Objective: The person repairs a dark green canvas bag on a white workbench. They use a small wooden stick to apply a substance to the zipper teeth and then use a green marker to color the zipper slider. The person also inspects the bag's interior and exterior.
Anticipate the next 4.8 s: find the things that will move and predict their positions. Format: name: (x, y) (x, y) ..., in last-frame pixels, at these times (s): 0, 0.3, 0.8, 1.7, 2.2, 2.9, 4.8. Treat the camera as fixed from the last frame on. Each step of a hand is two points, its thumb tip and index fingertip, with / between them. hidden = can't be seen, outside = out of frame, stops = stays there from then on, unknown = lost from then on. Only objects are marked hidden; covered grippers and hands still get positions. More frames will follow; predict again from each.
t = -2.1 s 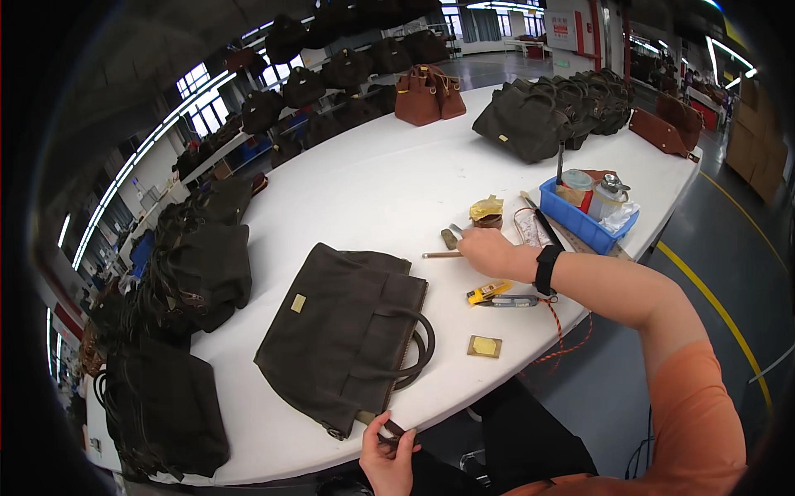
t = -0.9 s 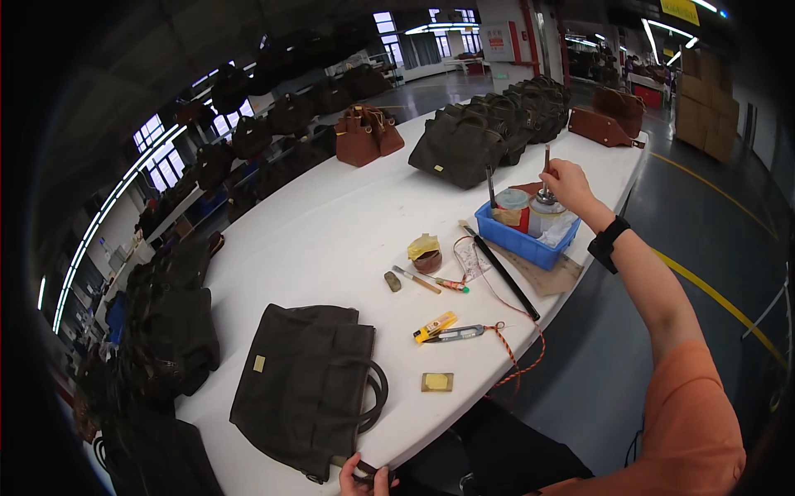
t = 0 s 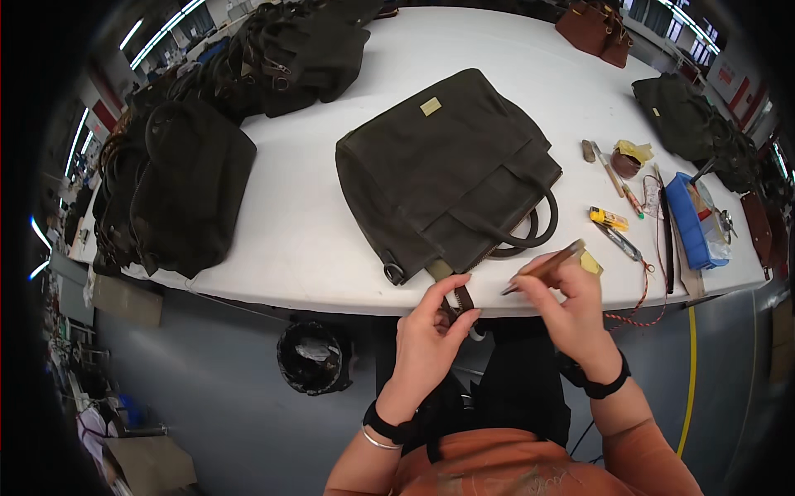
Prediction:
wooden stick tool: (547, 265) (490, 281) (496, 277) (474, 263) (472, 268) (491, 247) (463, 253)
right hand: (522, 284)/(527, 274) (475, 297)/(482, 288) (480, 295)/(485, 286) (467, 287)/(474, 278) (464, 292)/(470, 282) (473, 282)/(478, 274) (454, 283)/(469, 279)

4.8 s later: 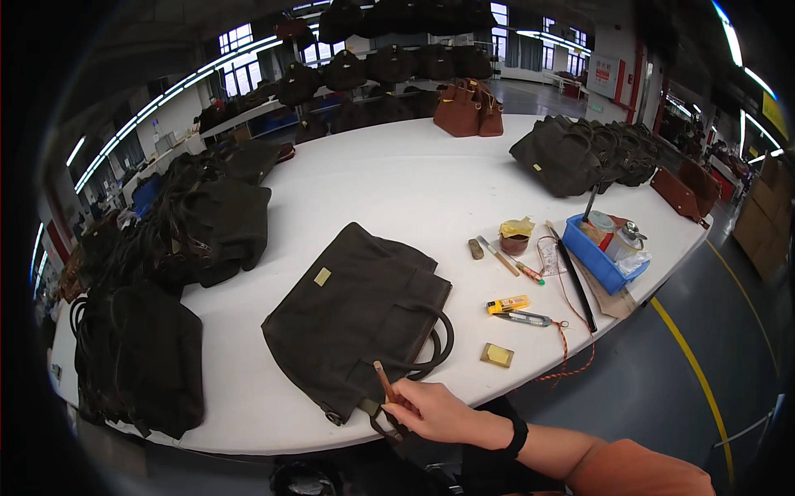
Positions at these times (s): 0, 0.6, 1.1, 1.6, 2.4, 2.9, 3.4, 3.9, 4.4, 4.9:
wooden stick tool: (386, 384) (392, 383) (399, 374) (404, 372) hidden hidden hidden (407, 396) (409, 391) (419, 378)

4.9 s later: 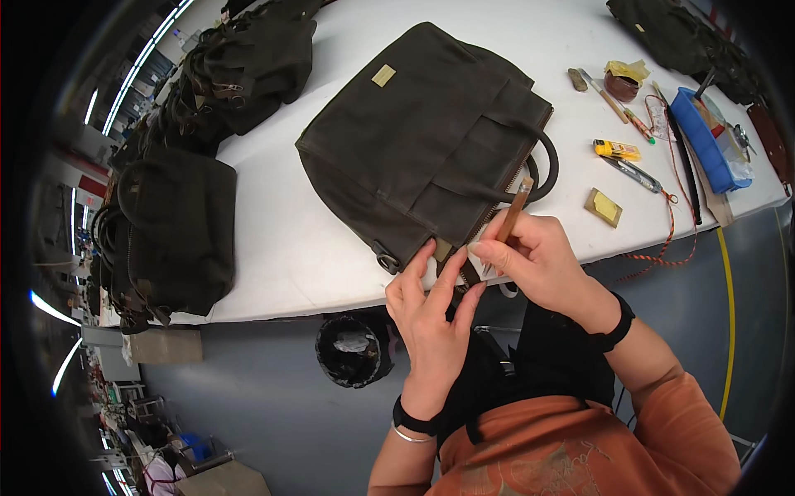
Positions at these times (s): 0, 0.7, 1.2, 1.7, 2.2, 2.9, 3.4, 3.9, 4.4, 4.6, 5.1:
dark green canvas bag: (422, 140) (425, 139) (441, 137) (434, 139) (429, 138) (427, 136) (428, 137) (435, 133) (398, 140) (398, 144) (362, 176)
wooden stick tool: (509, 219) (488, 237) (482, 212) (545, 207) (495, 255) (483, 235) (505, 235) (599, 172) (629, 147) stops
small yellow-topped block: (604, 207) (604, 207) (604, 207) (604, 207) (604, 207) (604, 207) (604, 207) (601, 206) (599, 205) (612, 198) (641, 182)
left hand: (474, 289)/(458, 256) (475, 291)/(458, 257) (468, 291)/(452, 253) (429, 305)/(423, 284) (446, 310)/(442, 278) (469, 292)/(466, 283) (471, 289)/(464, 281) (454, 286)/(464, 268) (256, 254)/(284, 239) (261, 258)/(289, 244) (214, 298)/(211, 286)
right hand: (478, 247)/(482, 250) (461, 260)/(468, 260) (453, 244)/(468, 254) (510, 212)/(506, 227) (467, 273)/(471, 270) (467, 260)/(471, 254) (474, 267)/(478, 265) (583, 200)/(599, 174) (588, 224)/(579, 198) (626, 177)/(619, 156) (515, 199)/(501, 141)

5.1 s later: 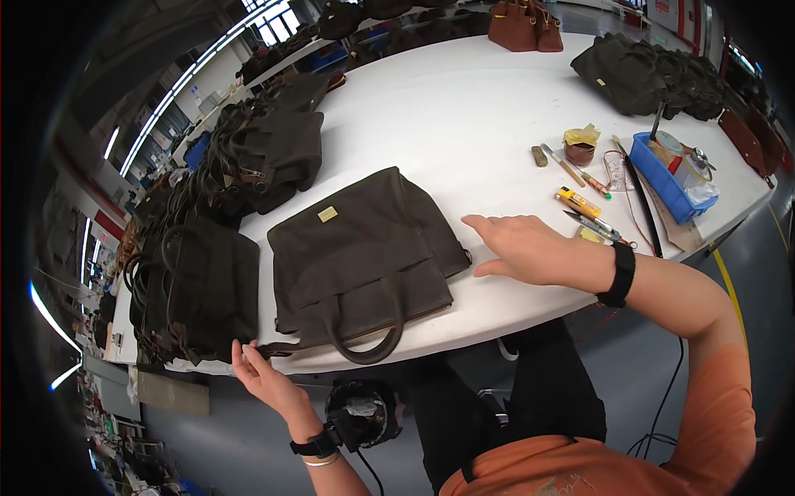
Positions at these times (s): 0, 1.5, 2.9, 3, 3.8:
dark green canvas bag: (363, 258) (413, 256) stops
small yellow-topped block: (590, 236) (590, 236) (590, 236) (590, 236) (519, 284)
left hand: (241, 347)/(237, 338) (467, 335)/(479, 291) (493, 303)/(492, 284) (492, 303)/(492, 284) (498, 300)/(494, 289)
right hand: (482, 271)/(470, 224) (512, 296)/(507, 252) (511, 296)/(510, 277) (512, 297)/(510, 276) (522, 287)/(530, 282)

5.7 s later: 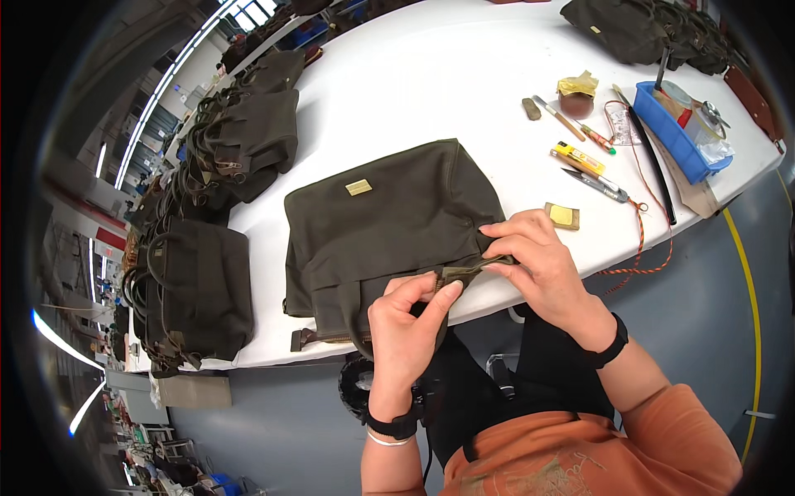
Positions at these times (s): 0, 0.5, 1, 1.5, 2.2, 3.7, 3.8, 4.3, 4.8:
dark green canvas bag: (391, 233) (391, 237) (388, 231) (369, 225) (373, 238) (377, 237) (374, 239) stops
left hand: (454, 289)/(443, 280) (457, 310)/(462, 285) (430, 310)/(436, 284) (281, 292)/(287, 280) (448, 327)/(412, 281) (453, 320)/(446, 297) (458, 309)/(446, 284) (432, 335)/(415, 309) (443, 332)/(448, 314)
right hand: (493, 271)/(492, 255) (500, 277)/(497, 262) (498, 288)/(490, 239) (508, 256)/(489, 237) (488, 287)/(483, 223) (490, 289)/(483, 230) (485, 298)/(484, 235) (463, 332)/(465, 315) (457, 330)/(464, 331)

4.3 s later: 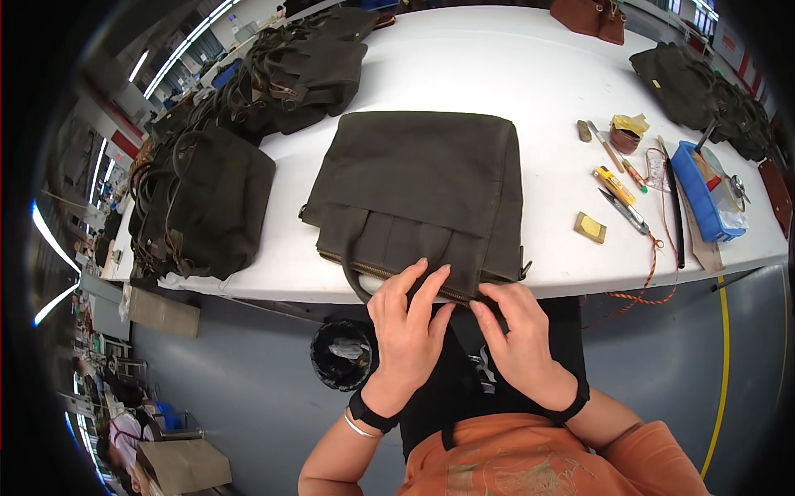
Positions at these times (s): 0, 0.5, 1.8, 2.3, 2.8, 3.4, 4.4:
left hand: (442, 304)/(441, 269) (454, 303)/(469, 284) (434, 277)/(426, 272) (406, 255)/(422, 249) (396, 255)/(415, 261) (398, 262)/(414, 271) (397, 315)/(391, 295)
right hand: (476, 307)/(483, 290) (472, 303)/(475, 307) (488, 274)/(480, 230) (488, 249)/(491, 223) (490, 250)/(493, 226) (496, 270)/(495, 241) (504, 267)/(506, 242)

